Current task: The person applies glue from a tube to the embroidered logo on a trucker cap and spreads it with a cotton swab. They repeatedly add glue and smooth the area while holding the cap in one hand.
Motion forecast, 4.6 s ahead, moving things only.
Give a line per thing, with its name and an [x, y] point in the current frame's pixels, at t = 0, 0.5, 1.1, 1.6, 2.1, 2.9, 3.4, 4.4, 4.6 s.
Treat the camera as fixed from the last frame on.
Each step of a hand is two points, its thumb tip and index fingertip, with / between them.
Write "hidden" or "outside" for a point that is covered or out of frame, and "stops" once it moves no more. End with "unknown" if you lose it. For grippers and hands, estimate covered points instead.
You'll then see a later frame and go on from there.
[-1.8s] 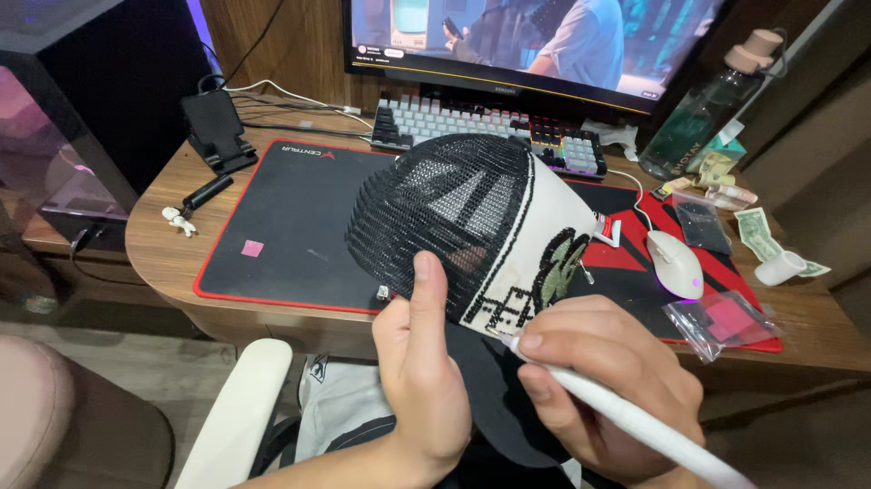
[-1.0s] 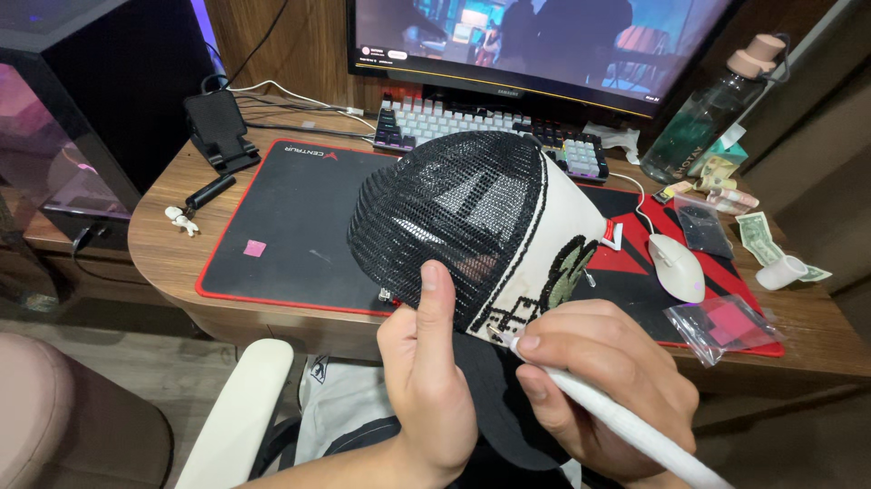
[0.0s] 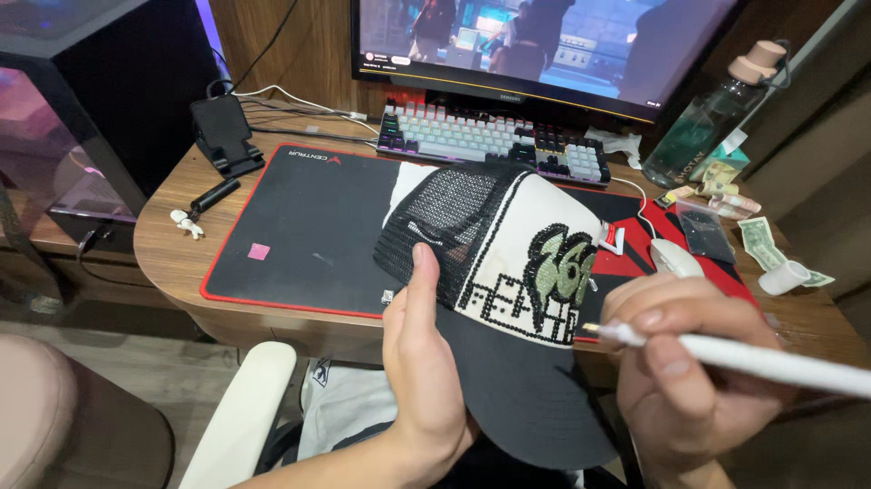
black and white trucker cap: [501, 292] [498, 291] [490, 285] [480, 276] [480, 274] [479, 275] [480, 274] [481, 267] [472, 262]
white rhinestone picker pen: [755, 361] [710, 331] [685, 370] [621, 420] [617, 419] [614, 421] [612, 418] [712, 385] [703, 374]
left hand: [416, 211]/[413, 300] [412, 221]/[433, 278] [417, 263]/[459, 278] [427, 276]/[425, 347] [428, 274]/[423, 347] [427, 274]/[427, 346] [428, 274]/[426, 345] [398, 235]/[443, 258] [387, 227]/[447, 229]
right hand: [572, 364]/[565, 340] [569, 345]/[566, 325] [568, 339]/[570, 318] [527, 359]/[531, 337] [523, 363]/[527, 338] [519, 362]/[523, 337] [520, 360]/[522, 337] [613, 326]/[620, 307] [609, 308]/[605, 291]

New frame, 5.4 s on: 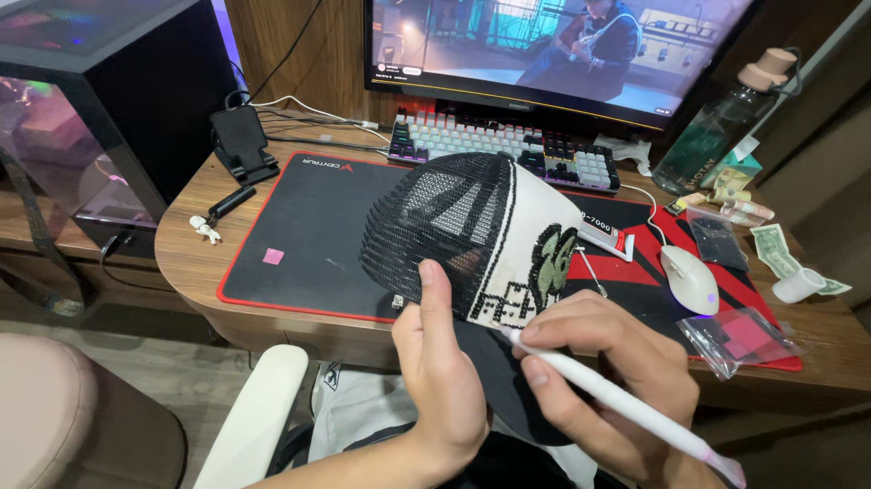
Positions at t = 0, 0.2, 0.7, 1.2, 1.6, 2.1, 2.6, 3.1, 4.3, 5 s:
black and white trucker cap: [479, 272] [479, 272] [477, 256] [476, 220] [481, 211] [478, 210] [478, 212] [486, 217] [488, 214] [503, 203]
white rhinestone picker pen: [621, 402] [623, 403] [671, 352] [613, 323] [626, 303] [618, 308] [615, 314] [610, 327] [612, 328] [625, 329]
left hand: [425, 269]/[445, 331] [425, 271]/[466, 318] [382, 221]/[428, 215] [375, 196]/[435, 174] [394, 199]/[459, 172] [392, 199]/[451, 166] [392, 200]/[453, 169] [399, 202]/[455, 179] [393, 195]/[458, 167] [434, 233]/[522, 211]
right hand: [531, 360]/[528, 337] [531, 360]/[529, 334] [616, 360]/[611, 286] [580, 283]/[558, 278] [597, 269]/[574, 262] [585, 270]/[565, 265] [582, 271]/[561, 268] [570, 300]/[555, 283] [579, 303]/[554, 283] [579, 336]/[570, 277]

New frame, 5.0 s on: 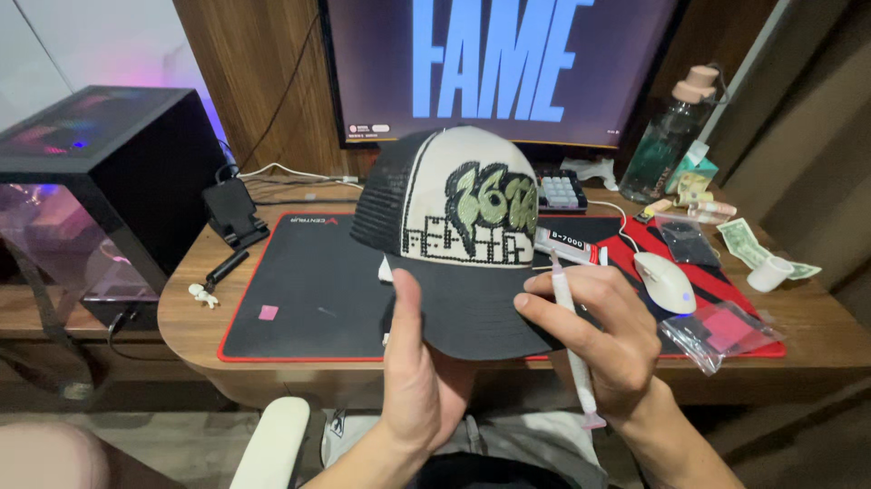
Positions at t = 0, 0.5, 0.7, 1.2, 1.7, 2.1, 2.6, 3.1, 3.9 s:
black and white trucker cap: [456, 242] [436, 220] [413, 211] stops
white rhinestone picker pen: [573, 340] [571, 298] [612, 260] [590, 287] [617, 300] [614, 308] [617, 314] [626, 321] [613, 315]
left hand: [400, 276]/[480, 246] [429, 276]/[423, 266] [418, 272]/[401, 259] [415, 273]/[407, 259] [418, 274]/[405, 270] [420, 277]/[407, 275] [417, 277]/[403, 276] [416, 276]/[402, 275] [409, 273]/[406, 260]
right hand: [533, 352]/[522, 300] [524, 349]/[547, 253] [573, 302]/[579, 219] [611, 296]/[571, 269] [628, 298]/[586, 278] [616, 308]/[611, 279] [622, 316]/[614, 303] [628, 325]/[617, 298] [604, 311]/[611, 286]

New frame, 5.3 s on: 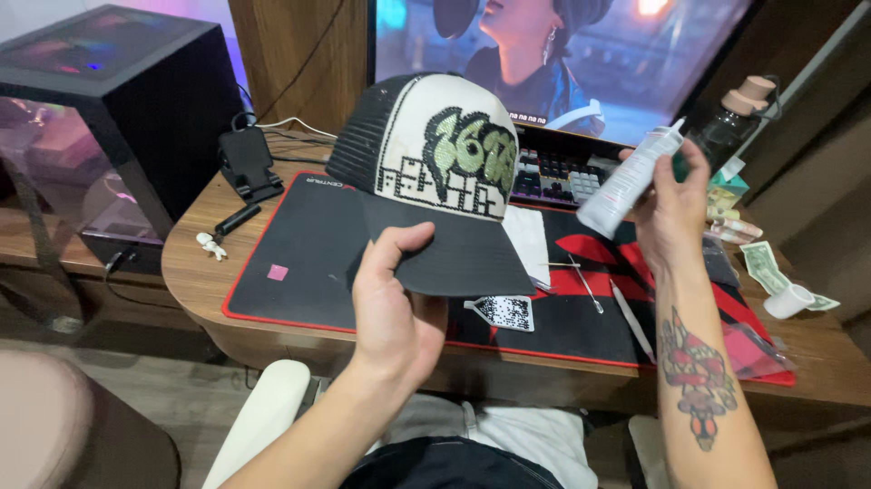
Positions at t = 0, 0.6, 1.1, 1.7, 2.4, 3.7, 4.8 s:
black and white trucker cap: [433, 185] [458, 203] [492, 231] [520, 253] [531, 262] stops
B-7000 glue tube: [627, 182] [675, 251] [814, 258] [780, 360] [729, 434] [701, 430] [704, 428]
left hand: [424, 238]/[411, 219] [450, 249]/[426, 260] [488, 286]/[476, 269] [531, 339]/[528, 304] [550, 355]/[546, 309] [538, 356]/[534, 309] [541, 354]/[538, 309]
right hand: [661, 154]/[685, 136] [710, 284]/[720, 168] [857, 306]/[809, 204] [694, 364]/[686, 287] [605, 387]/[662, 335] [581, 377]/[640, 334] [583, 377]/[644, 335]

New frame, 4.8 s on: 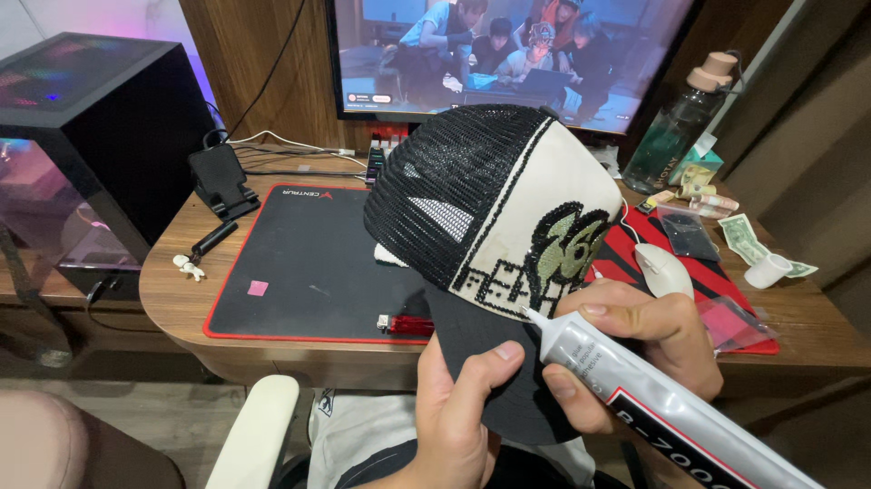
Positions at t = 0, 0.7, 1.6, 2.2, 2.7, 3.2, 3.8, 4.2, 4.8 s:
black and white trucker cap: [493, 255] [492, 259] [488, 259] [506, 277] [362, 199] [344, 188] [360, 194] [374, 198] [405, 212]
B-7000 glue tube: [664, 410] [670, 416] [672, 415] [788, 334] [648, 209] [595, 206] [544, 213] [546, 220] [585, 234]
cotton swab: hidden hidden hidden hidden [541, 256] [541, 256] [541, 256] [541, 256] [547, 226]
left hand: [509, 350]/[507, 305] [508, 349]/[502, 305] [504, 345]/[498, 302] [496, 324]/[492, 293] [342, 230]/[340, 209] [324, 217]/[320, 199] [366, 237]/[348, 225] [376, 239]/[360, 229] [406, 260]/[393, 260]
right hand: [547, 369]/[601, 324] [543, 369]/[598, 326] [544, 366]/[594, 321] [753, 270]/[741, 259] [611, 198]/[631, 170] [587, 189]/[632, 143] [543, 235]/[535, 203] [554, 230]/[553, 223] [551, 220]/[548, 223]

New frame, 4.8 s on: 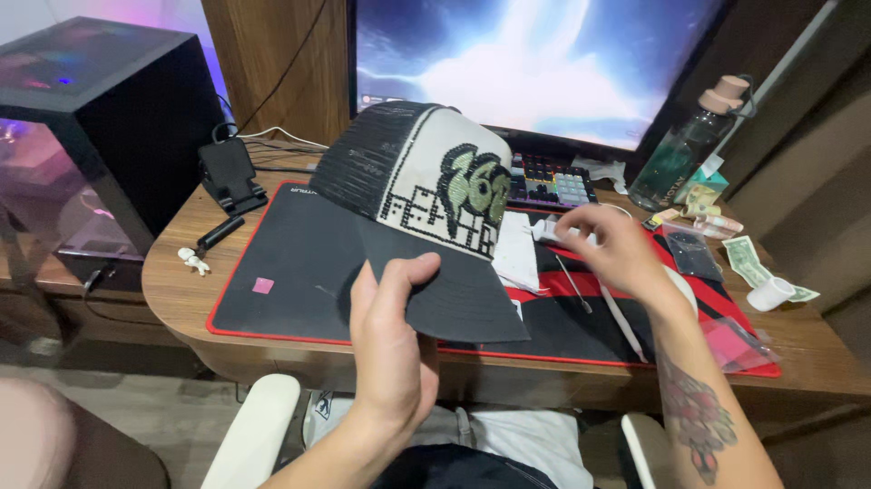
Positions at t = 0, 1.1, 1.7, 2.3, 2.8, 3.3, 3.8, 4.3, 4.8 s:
black and white trucker cap: [425, 217] [494, 262] [494, 261] [495, 263] [499, 275] [460, 261] [381, 205] stops
white rhinestone picker pen: [623, 323] [623, 323] [623, 323] [623, 323] [623, 323] [623, 323] [621, 320] [619, 318] [598, 259]
cotton swab: [558, 238] [553, 324] [545, 315] [552, 316] [611, 206] [599, 211] [537, 274] stops
left hand: [424, 265]/[411, 265] [505, 344]/[504, 313] [509, 346]/[509, 316] [509, 347]/[506, 307] [477, 308]/[466, 300] [430, 283]/[432, 286] [359, 236]/[352, 237] [354, 239]/[346, 230] [354, 238]/[351, 228]
right hand: [561, 232]/[558, 235] [576, 340]/[580, 328] [570, 327]/[573, 320] [575, 327]/[576, 320] [632, 208]/[628, 204] [606, 215]/[605, 214] [529, 268]/[530, 267] [602, 305]/[620, 300] [601, 250]/[580, 220]

